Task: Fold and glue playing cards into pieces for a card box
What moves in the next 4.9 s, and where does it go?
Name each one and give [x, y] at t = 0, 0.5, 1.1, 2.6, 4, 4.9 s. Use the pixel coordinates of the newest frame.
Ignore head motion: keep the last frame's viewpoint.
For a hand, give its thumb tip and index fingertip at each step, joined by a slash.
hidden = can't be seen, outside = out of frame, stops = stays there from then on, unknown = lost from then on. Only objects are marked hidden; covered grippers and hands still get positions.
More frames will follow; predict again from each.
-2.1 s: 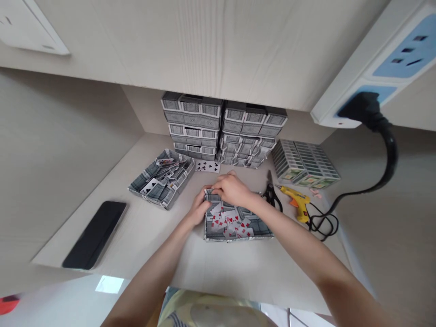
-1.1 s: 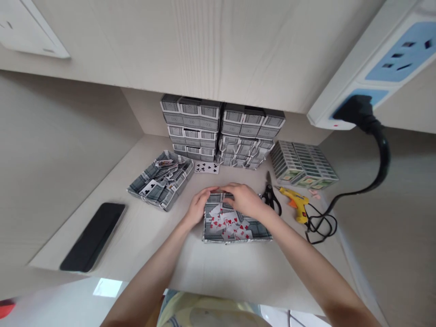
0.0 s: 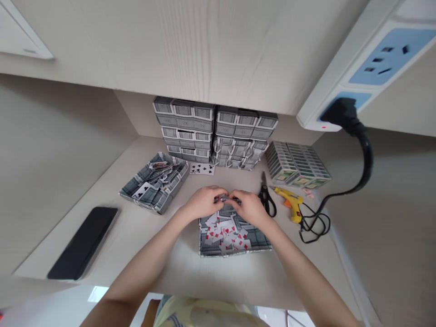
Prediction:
left hand: [222, 203]/[229, 197] [226, 202]/[229, 197] [226, 199]/[233, 196] [222, 199]/[226, 202] [207, 197]/[210, 191] [211, 209]/[213, 203]
right hand: [227, 201]/[229, 202] [233, 199]/[231, 200] [233, 198]/[229, 200] [235, 198]/[232, 200] [239, 210]/[236, 204] [258, 201]/[246, 204]

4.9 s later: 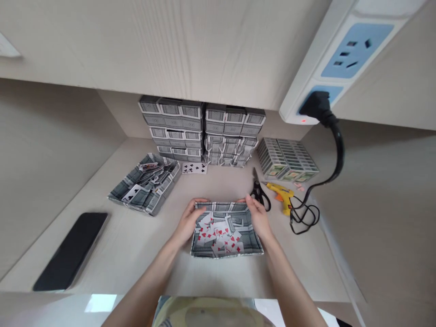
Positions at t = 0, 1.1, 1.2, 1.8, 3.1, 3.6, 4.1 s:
playing-card tray with red-suit scraps: [225, 230] [217, 222] [216, 223] [218, 226] [215, 239] stops
pair of black-suit playing cards: [195, 168] [195, 168] [195, 168] [195, 168] [211, 178] [204, 174] [225, 177]
left hand: [203, 207]/[206, 202] [192, 208]/[194, 202] [192, 207]/[195, 201] [192, 185]/[197, 185] [210, 173]/[209, 172] [202, 176]/[204, 177] [202, 177]/[212, 172]
right hand: [250, 197]/[238, 201] [239, 204]/[234, 195] [240, 204]/[236, 194] [242, 209]/[239, 203] [225, 183]/[221, 182] [227, 180]/[225, 180] [227, 179]/[232, 167]

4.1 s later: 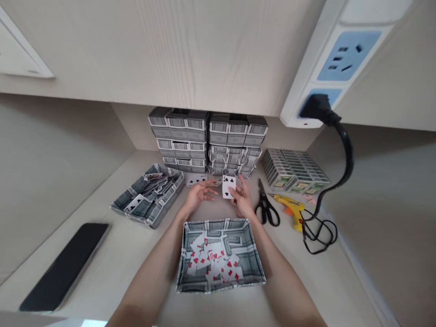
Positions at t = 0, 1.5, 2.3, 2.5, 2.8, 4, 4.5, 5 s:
pair of black-suit playing cards: [229, 187] [220, 189] stops
left hand: [205, 187]/[216, 182] [216, 187]/[215, 189] [215, 187]/[210, 193] stops
right hand: [231, 189]/[236, 177] [225, 191]/[223, 189] [224, 190]/[225, 192] [224, 191]/[223, 190] [225, 190]/[223, 189] [289, 213]/[297, 225] [259, 195]/[263, 202] [226, 190]/[225, 195]

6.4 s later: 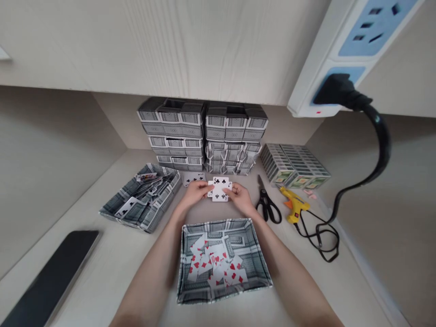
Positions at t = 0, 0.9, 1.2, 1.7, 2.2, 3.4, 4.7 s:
left hand: [215, 187]/[208, 195] [215, 187]/[209, 195] [215, 188]/[209, 195] [216, 191]/[216, 193] stops

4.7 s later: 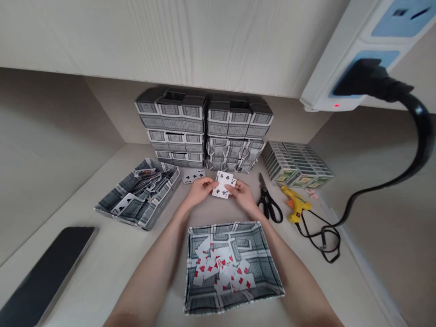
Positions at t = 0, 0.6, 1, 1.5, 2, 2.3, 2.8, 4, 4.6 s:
left hand: [219, 183]/[215, 190] [218, 182]/[217, 184] [219, 184]/[216, 188] [219, 183]/[214, 187] [225, 187]/[224, 189] [226, 191]/[224, 194] [225, 189]/[223, 192] [223, 187]/[220, 188] [220, 183]/[218, 184]

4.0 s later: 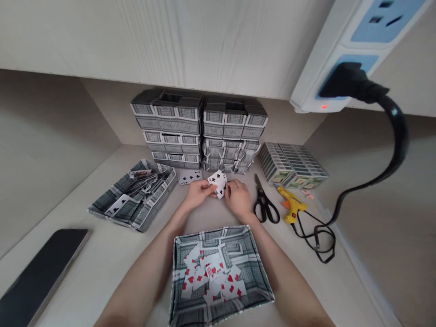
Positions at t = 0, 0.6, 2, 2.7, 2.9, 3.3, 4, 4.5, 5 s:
left hand: [219, 188]/[216, 190] [216, 184]/[214, 186] [219, 190]/[216, 193] [218, 186]/[218, 183] [217, 185]/[218, 185] [217, 185]/[218, 179] [216, 185]/[218, 179] [213, 184]/[214, 183] [213, 183]/[214, 184]
right hand: [227, 188]/[225, 189] [228, 187]/[224, 186] [224, 185]/[226, 199] [223, 186]/[222, 184] stops

